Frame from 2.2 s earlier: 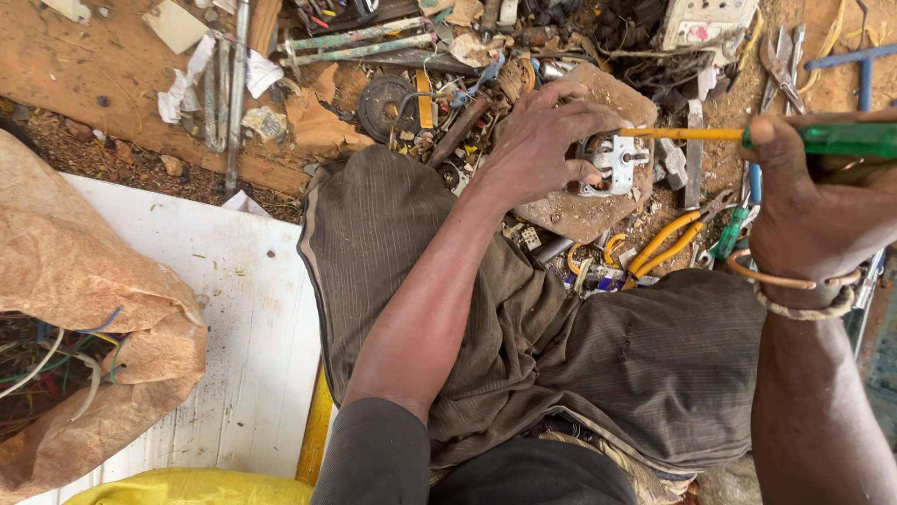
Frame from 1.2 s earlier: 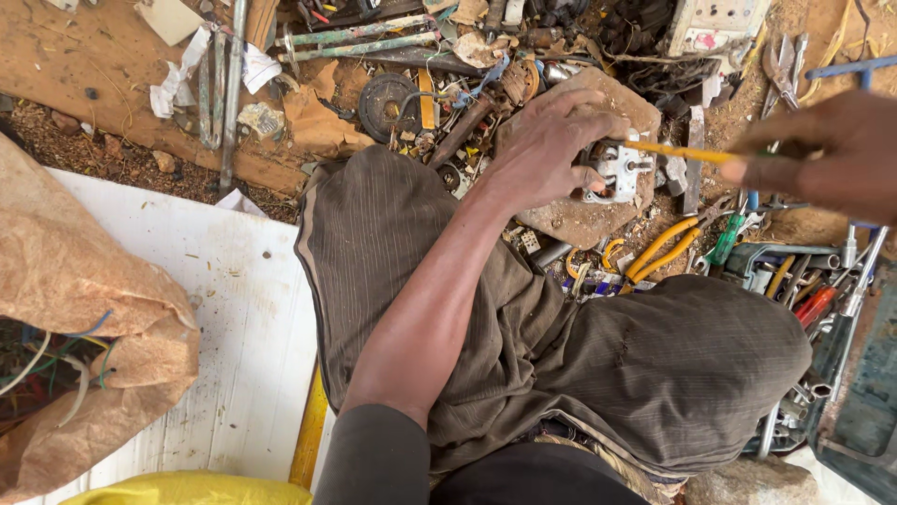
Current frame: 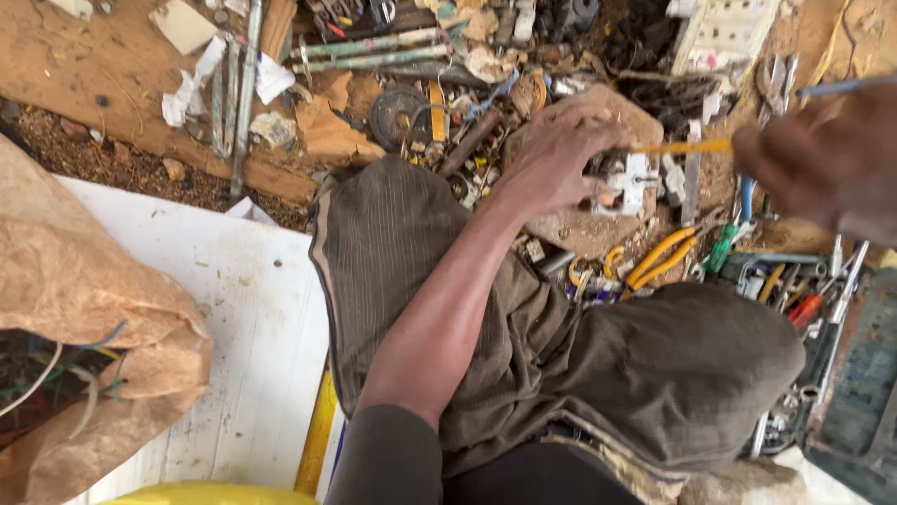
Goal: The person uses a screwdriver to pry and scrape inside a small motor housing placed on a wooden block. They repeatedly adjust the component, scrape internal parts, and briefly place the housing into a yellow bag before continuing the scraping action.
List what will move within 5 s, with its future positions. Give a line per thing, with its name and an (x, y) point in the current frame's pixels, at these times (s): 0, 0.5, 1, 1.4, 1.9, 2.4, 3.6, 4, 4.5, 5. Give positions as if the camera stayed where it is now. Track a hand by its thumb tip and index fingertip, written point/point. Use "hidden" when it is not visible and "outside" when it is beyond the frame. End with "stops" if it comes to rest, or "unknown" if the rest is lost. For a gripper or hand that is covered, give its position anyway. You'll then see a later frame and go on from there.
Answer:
small silver electric motor: (618, 184) (603, 173) (603, 173) (603, 173) (603, 173) (611, 177) (599, 183) stops
left hand: (602, 204)/(629, 147) (298, 217)/(298, 187) (327, 248)/(319, 207) (312, 258)/(297, 226) (247, 365)/(262, 330) (613, 147)/(642, 125) (608, 154)/(616, 141) (609, 156)/(617, 142) (607, 158)/(619, 143) (635, 167)/(641, 151)
right hand: (772, 170)/(753, 140) (735, 166)/(732, 139) (738, 178)/(738, 144) (753, 151)/(781, 145) (749, 144)/(779, 146) (754, 156)/(766, 129) (686, 147)/(707, 151) (691, 138)/(730, 118) (680, 140)/(733, 113) (674, 137)/(705, 117)

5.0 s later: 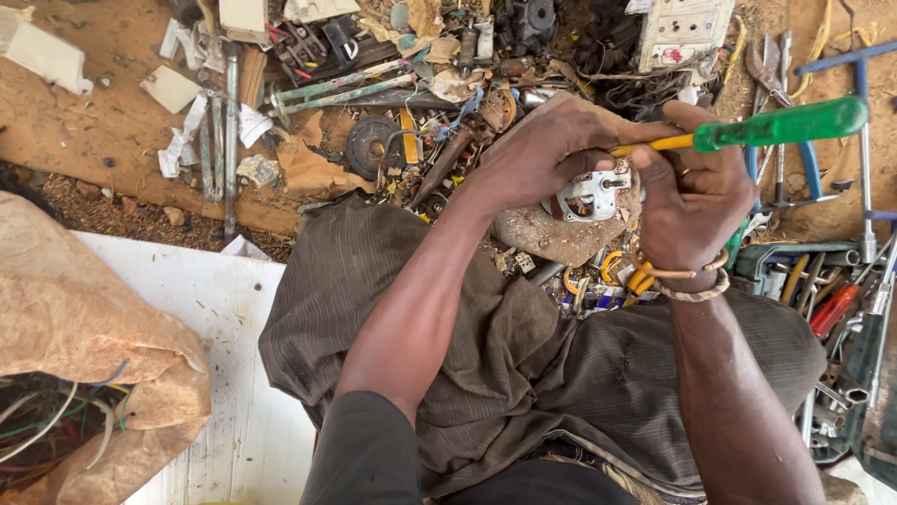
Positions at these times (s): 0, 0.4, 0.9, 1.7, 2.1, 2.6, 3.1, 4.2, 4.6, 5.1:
screwdriver with green handle and yellow shaft: (701, 139) (710, 131) (732, 138) (728, 142) (721, 146) (728, 132) (728, 131) (728, 135) (742, 127) (751, 122)
left hand: (614, 169)/(618, 152) (609, 161)/(622, 138) (605, 162)/(606, 150) (596, 161)/(595, 149) (597, 167)/(593, 149) (610, 166)/(618, 145) (615, 166)/(608, 145) (597, 155)/(607, 143) (602, 156)/(609, 148) (582, 126)/(590, 121)
right hand: (641, 136)/(672, 112) (632, 137)/(653, 124) (648, 131)/(669, 134) (643, 137)/(664, 138) (637, 143)/(665, 129) (641, 130)/(672, 111) (641, 142)/(667, 119) (795, 123)/(827, 86) (803, 106)/(822, 107) (806, 123)/(837, 79)

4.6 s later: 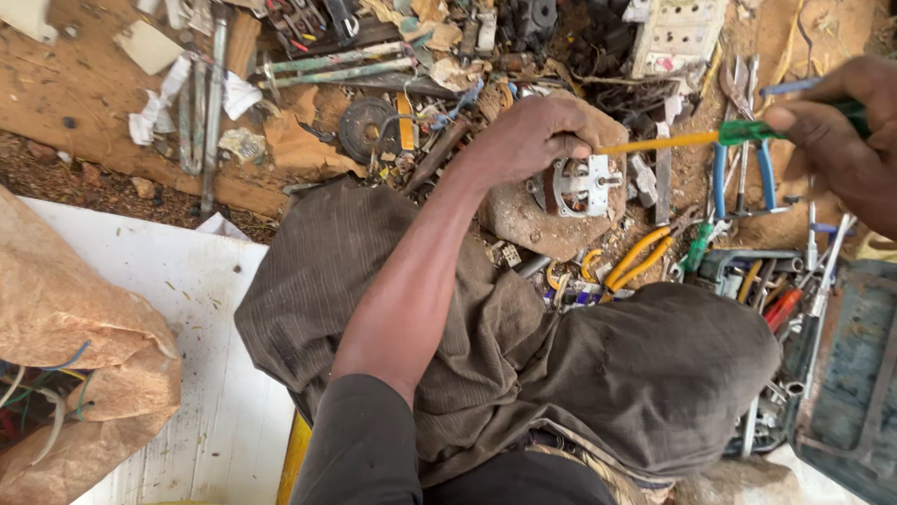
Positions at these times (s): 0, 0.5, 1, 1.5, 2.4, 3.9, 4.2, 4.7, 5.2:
screwdriver with green handle and yellow shaft: (722, 135) (728, 131) (739, 136) (725, 140) (727, 186) (724, 149) (745, 140) (732, 142) (735, 131)
left hand: (589, 155)/(596, 148) (571, 125)/(579, 120) (570, 131)/(578, 126) (563, 162)/(576, 156) (558, 167)/(580, 156) (573, 155)/(580, 156) stops
right hand: (779, 117)/(792, 121) (777, 135)/(804, 98) (767, 137)/(782, 128) (760, 143)/(779, 117) (786, 204)/(794, 203) (768, 144)/(784, 128) (779, 131)/(793, 153) (783, 137)/(800, 143) (772, 127)/(783, 119)

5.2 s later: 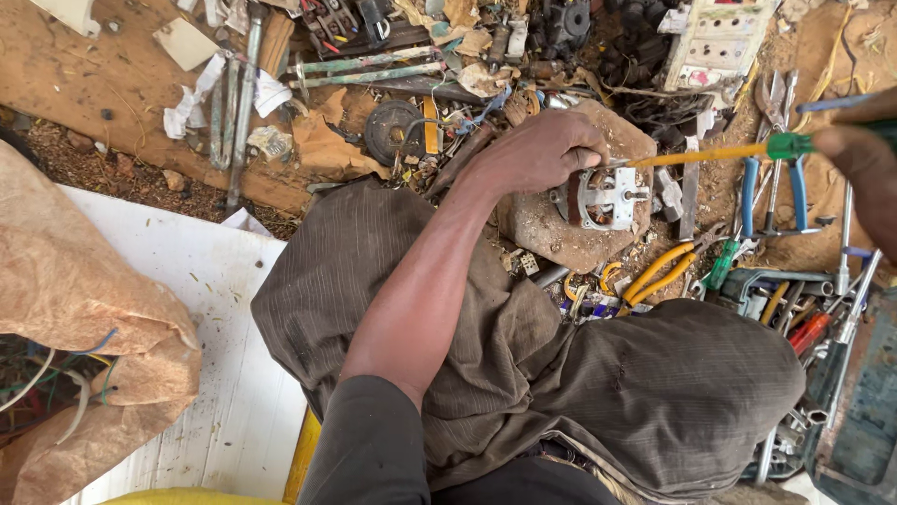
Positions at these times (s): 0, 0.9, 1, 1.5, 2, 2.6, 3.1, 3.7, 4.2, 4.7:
screwdriver with green handle and yellow shaft: (769, 147) (765, 158) (787, 160) (771, 159) (759, 163) (761, 168) (759, 169) (750, 175) (757, 161) (788, 268)
left hand: (594, 164)/(598, 166) (585, 192)/(598, 172) (587, 190)/(603, 171) (586, 191)/(599, 176) (587, 192)/(599, 174) (585, 191)/(596, 176) (586, 191)/(598, 174) (587, 189)/(597, 174) (591, 184)/(599, 172) (581, 165)/(584, 160)
right hand: (810, 145)/(821, 138) (734, 148)/(767, 146) (751, 147)/(784, 148) (727, 145)/(765, 154) (716, 151)/(753, 159) (711, 153)/(753, 165) (701, 159)/(740, 162) (679, 155)/(707, 150) (672, 156)/(692, 144) (719, 252)/(740, 244)

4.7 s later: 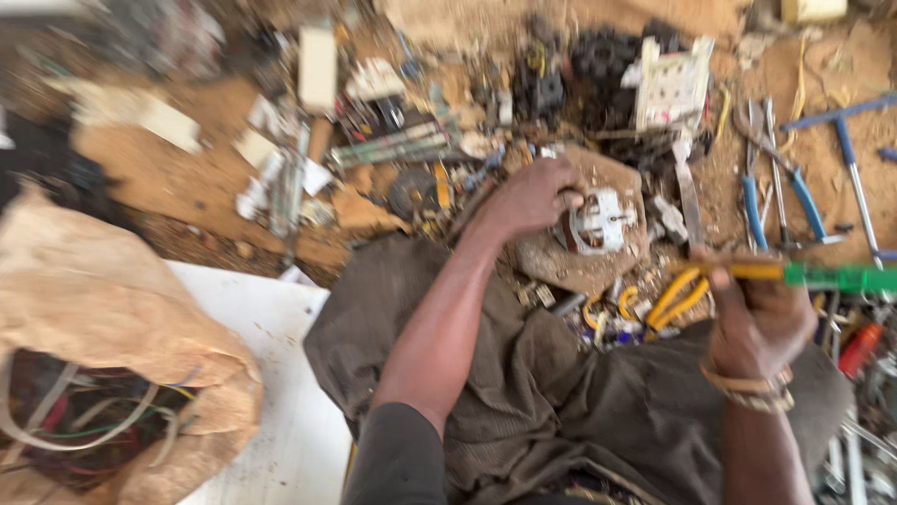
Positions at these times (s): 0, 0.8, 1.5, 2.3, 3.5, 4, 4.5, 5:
screwdriver with green handle and yellow shaft: (788, 275) (709, 262) (697, 261) hidden (696, 256) (693, 252) (700, 250) (681, 241)
small silver electric motor: (594, 223) (568, 197) (559, 198) (569, 205) (583, 212) (592, 221) stops
left hand: (581, 206)/(584, 202) (540, 157)/(549, 150) (542, 159)/(531, 158) (539, 181)/(544, 163) (564, 205)/(560, 177) (583, 201)/(587, 190) (483, 238)/(480, 220) outside/(234, 484)
right hand: (719, 268)/(737, 258) (665, 264)/(679, 251) (652, 266)/(660, 254) (850, 317)/(813, 303) (685, 266)/(674, 257) (684, 265)/(674, 258) (690, 258)/(681, 252) (672, 250)/(663, 246)

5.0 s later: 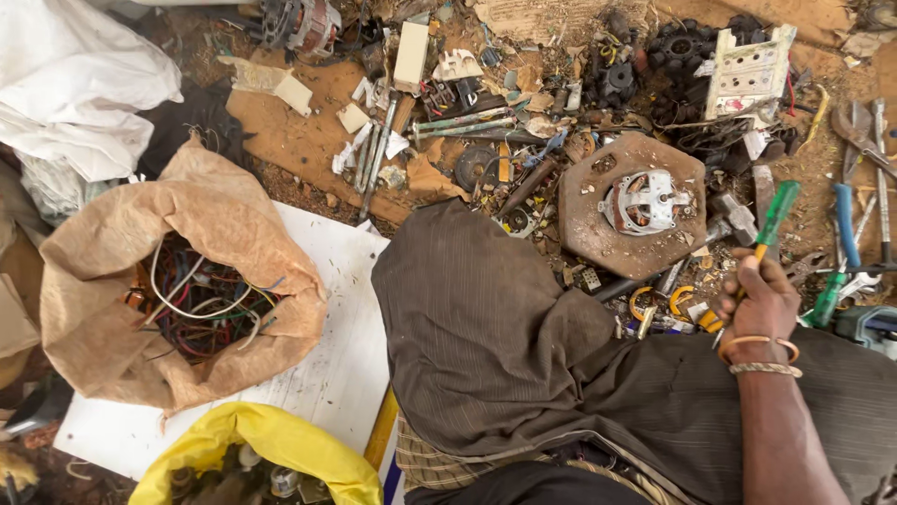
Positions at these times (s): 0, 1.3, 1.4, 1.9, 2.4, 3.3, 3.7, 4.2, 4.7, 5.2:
screwdriver with green handle and yellow shaft: (760, 251) (760, 279) (767, 278) (817, 261) (785, 261) (772, 271) (769, 272) (758, 275) (773, 284) (779, 305)
small silver electric motor: (642, 202) (642, 202) (642, 202) (658, 218) (662, 217) (662, 216) (663, 219) stops
left hand: (284, 422)/(299, 401) (622, 260)/(678, 214) (634, 269)/(675, 209) (651, 272)/(694, 222) (652, 274)/(687, 247) (654, 271)/(690, 250) (659, 270)/(686, 250) (664, 269)/(715, 208) (668, 272)/(687, 204) (681, 275)/(682, 211)
right hand: (747, 259)/(738, 255) (750, 275)/(738, 278) (757, 275)/(755, 275) (814, 262)/(892, 261) (776, 260)/(857, 267) (759, 272)/(842, 280) (760, 278)/(841, 289) (755, 297)/(799, 287) (797, 305)/(790, 306) (805, 336)/(813, 329)

